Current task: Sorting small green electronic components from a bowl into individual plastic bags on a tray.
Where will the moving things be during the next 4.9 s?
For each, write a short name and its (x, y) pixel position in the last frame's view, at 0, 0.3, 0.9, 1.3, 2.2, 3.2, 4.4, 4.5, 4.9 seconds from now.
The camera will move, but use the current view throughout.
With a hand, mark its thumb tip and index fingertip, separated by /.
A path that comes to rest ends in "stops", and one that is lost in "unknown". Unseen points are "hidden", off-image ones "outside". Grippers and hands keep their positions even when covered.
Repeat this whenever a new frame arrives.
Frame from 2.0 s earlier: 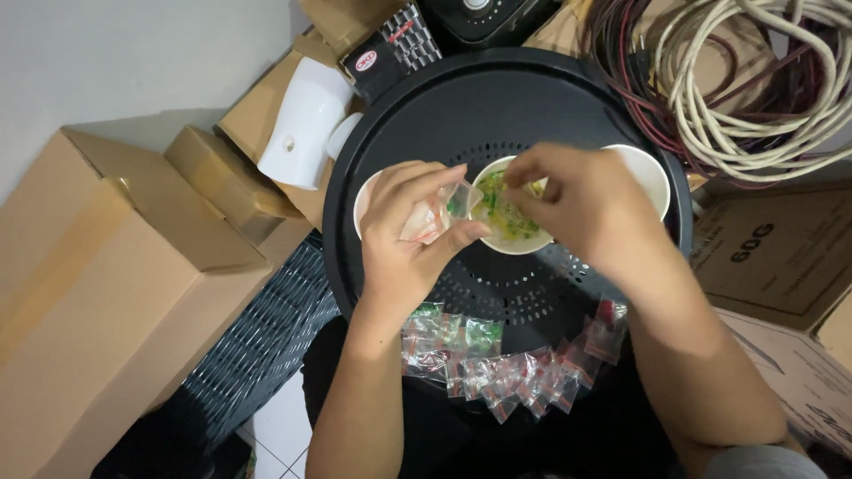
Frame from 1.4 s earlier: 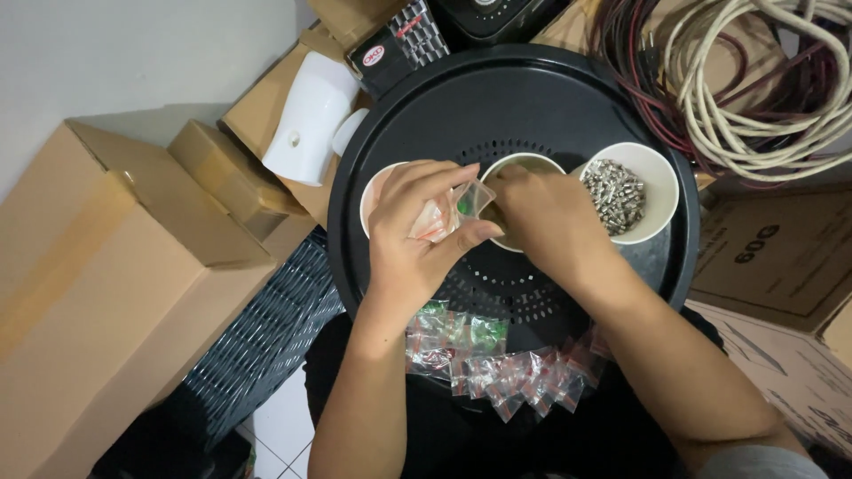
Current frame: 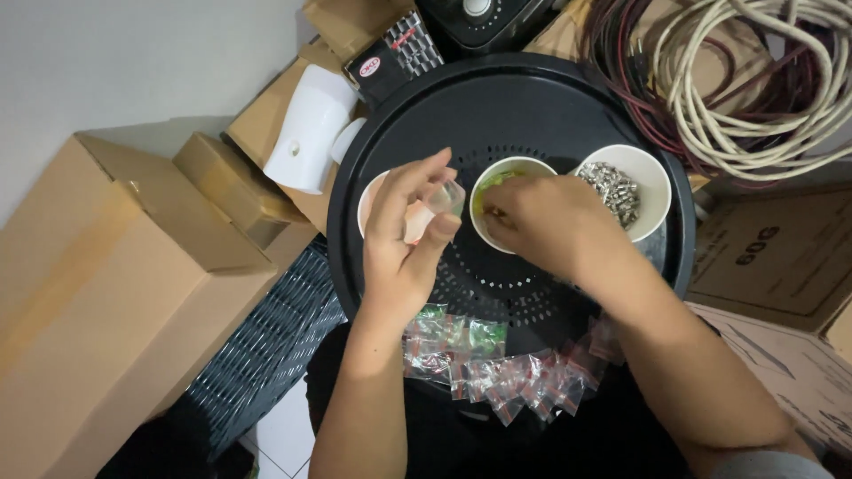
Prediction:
small clear zip bag with green LEDs: (447, 198) (450, 202) (483, 201) (469, 187) (465, 191) (467, 191) (477, 200) (476, 199) (459, 205)
left hand: (449, 212)/(445, 154) (435, 200)/(464, 163) (509, 228)/(486, 171) (471, 197)/(478, 155) (465, 199)/(463, 145) (482, 207)/(465, 153) (503, 223)/(467, 157) (503, 221)/(467, 156) (465, 207)/(449, 151)
right hand: (489, 216)/(488, 207) (508, 177)/(507, 167) (507, 191)/(498, 179) (531, 193)/(520, 172) (501, 203)/(513, 210) (506, 219)/(512, 208) (497, 197)/(503, 174) (492, 208)/(495, 179) (493, 210)/(485, 169)

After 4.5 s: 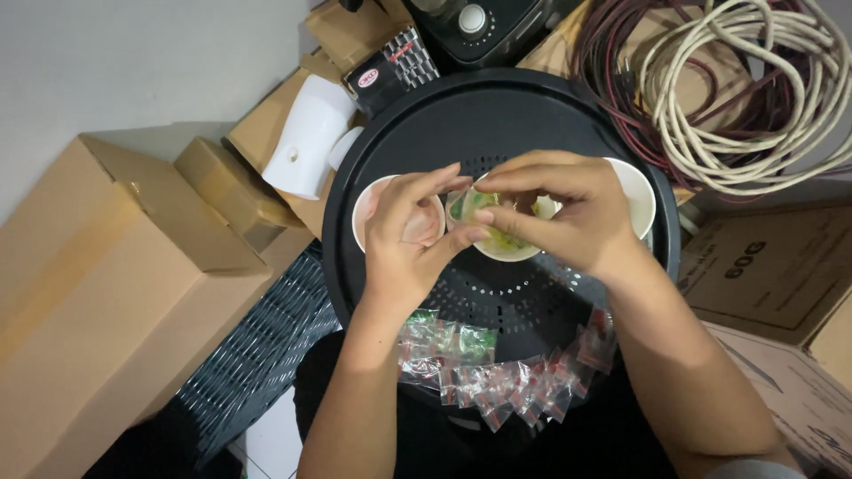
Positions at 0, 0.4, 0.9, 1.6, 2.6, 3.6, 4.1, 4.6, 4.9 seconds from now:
small clear zip bag with green LEDs: (466, 205) (449, 210) (455, 192) (455, 173) (469, 195) (483, 196) (473, 188) (491, 194) (467, 170)
left hand: (491, 227)/(457, 164) (454, 212)/(440, 159) (478, 217)/(440, 155) (472, 214)/(424, 142) (474, 220)/(432, 149) (473, 224)/(422, 144) (475, 225)/(429, 151) (480, 221)/(439, 150) (465, 212)/(426, 150)
right hand: (481, 214)/(484, 187) (483, 216)/(475, 177) (481, 226)/(474, 192) (490, 204)/(483, 201) (484, 219)/(491, 212) (484, 218)/(502, 214) (487, 215)/(490, 210) (501, 206)/(488, 198) (482, 213)/(478, 180)

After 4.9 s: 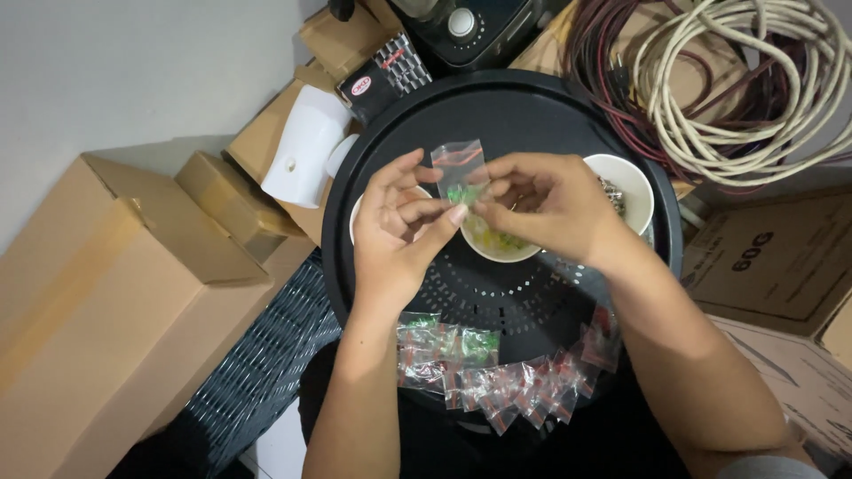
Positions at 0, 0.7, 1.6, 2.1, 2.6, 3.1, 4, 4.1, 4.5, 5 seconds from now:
small clear zip bag with green LEDs: (459, 173) (455, 172) (461, 185) (474, 189) (468, 183) (455, 180) (453, 233) (430, 224) (446, 209) (440, 210)
left hand: (459, 215)/(418, 154) (458, 222)/(413, 155) (466, 229)/(419, 156) (463, 228)/(425, 166) (466, 225)/(431, 162) (462, 213)/(432, 162) (450, 254)/(451, 191) (463, 252)/(437, 186) (470, 227)/(434, 182) (464, 229)/(429, 186)
right hand: (475, 215)/(470, 183) (480, 218)/(474, 173) (472, 226)/(468, 174) (487, 221)/(472, 153) (495, 205)/(481, 157) (485, 208)/(475, 162) (475, 223)/(463, 217) (481, 192)/(476, 182) (512, 215)/(509, 221) (517, 217)/(512, 225)

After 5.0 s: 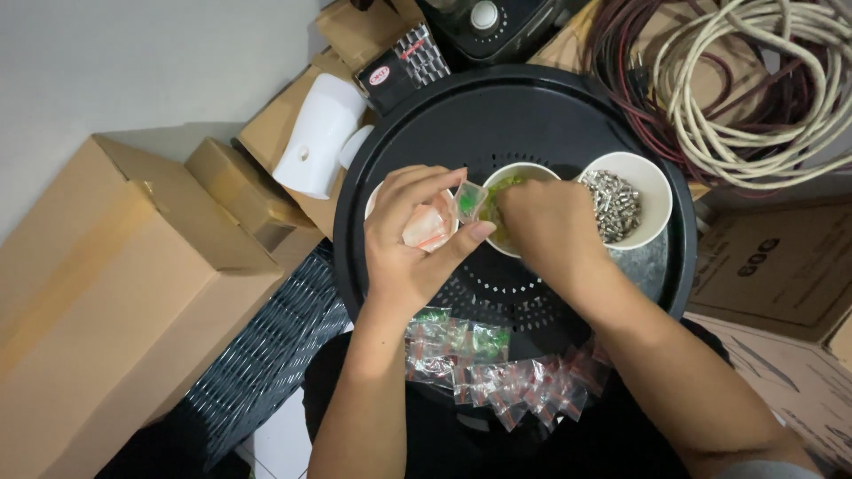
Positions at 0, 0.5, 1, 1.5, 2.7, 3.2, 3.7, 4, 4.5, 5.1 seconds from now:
small clear zip bag with green LEDs: (469, 201) (475, 202) (477, 203) (489, 202) (479, 199) (480, 200) (483, 200) (492, 200) (489, 202) (482, 202)
green LED: hidden hidden hidden hidden hidden hidden (541, 156) (518, 180) hidden hidden
left hand: (492, 221)/(459, 175) (498, 223)/(468, 175) (501, 223)/(472, 179) (509, 225)/(480, 179) (504, 218)/(476, 176) stops
right hand: (533, 213)/(528, 221) (513, 212)/(516, 216) (519, 205)/(512, 194) (531, 182)/(523, 175) (509, 221)/(518, 222) (504, 224)/(511, 219) (531, 169)/(530, 151) (510, 195)/(514, 173) (509, 186)/(507, 173) (534, 212)/(538, 212)

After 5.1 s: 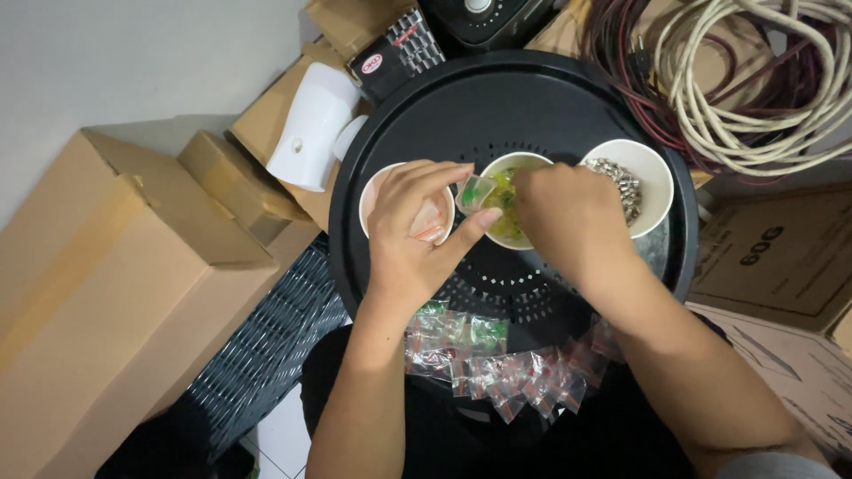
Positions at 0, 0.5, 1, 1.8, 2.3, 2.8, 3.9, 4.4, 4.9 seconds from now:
right hand: (530, 202)/(535, 202) (529, 199)/(530, 203) (505, 215)/(502, 204) (505, 201)/(501, 198) (526, 202)/(523, 200) (514, 209)/(500, 204) (519, 208)/(505, 191) (525, 194)/(515, 182) (522, 212)/(526, 207)

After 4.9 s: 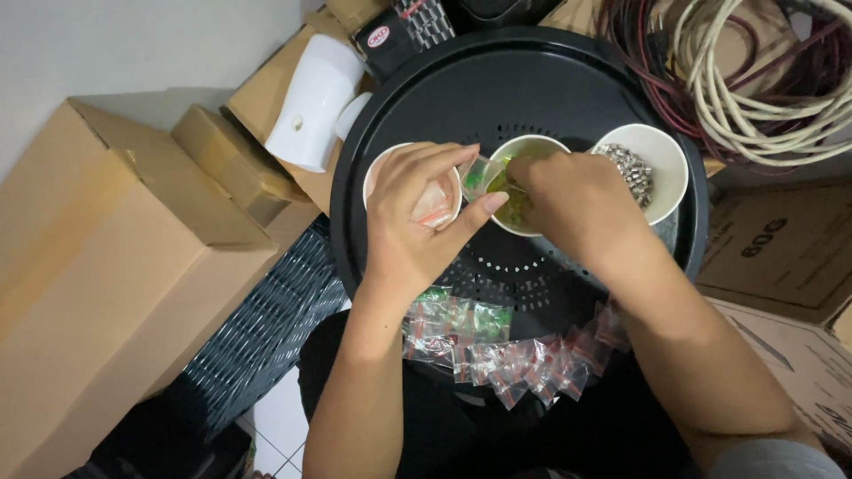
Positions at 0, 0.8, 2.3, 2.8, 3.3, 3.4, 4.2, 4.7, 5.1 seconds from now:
small clear zip bag with green LEDs: (481, 174) (482, 174) (485, 181) (487, 196) (484, 233) (486, 241) (520, 270) (505, 324) (505, 328)
left hand: (501, 194)/(478, 156) (501, 193)/(480, 155) (500, 194)/(484, 169) (494, 197)/(484, 174) (498, 243)/(506, 203) (492, 250)/(508, 202) (538, 289)/(506, 230) (515, 255)/(490, 228) (492, 231)/(475, 216)
right hand: (533, 197)/(538, 193) (537, 209)/(521, 178) (511, 187)/(500, 176) (547, 169)/(507, 147) (503, 242)/(479, 228) (510, 241)/(494, 236) (539, 262)/(525, 253) (515, 302)/(519, 306) (510, 313)/(510, 309)

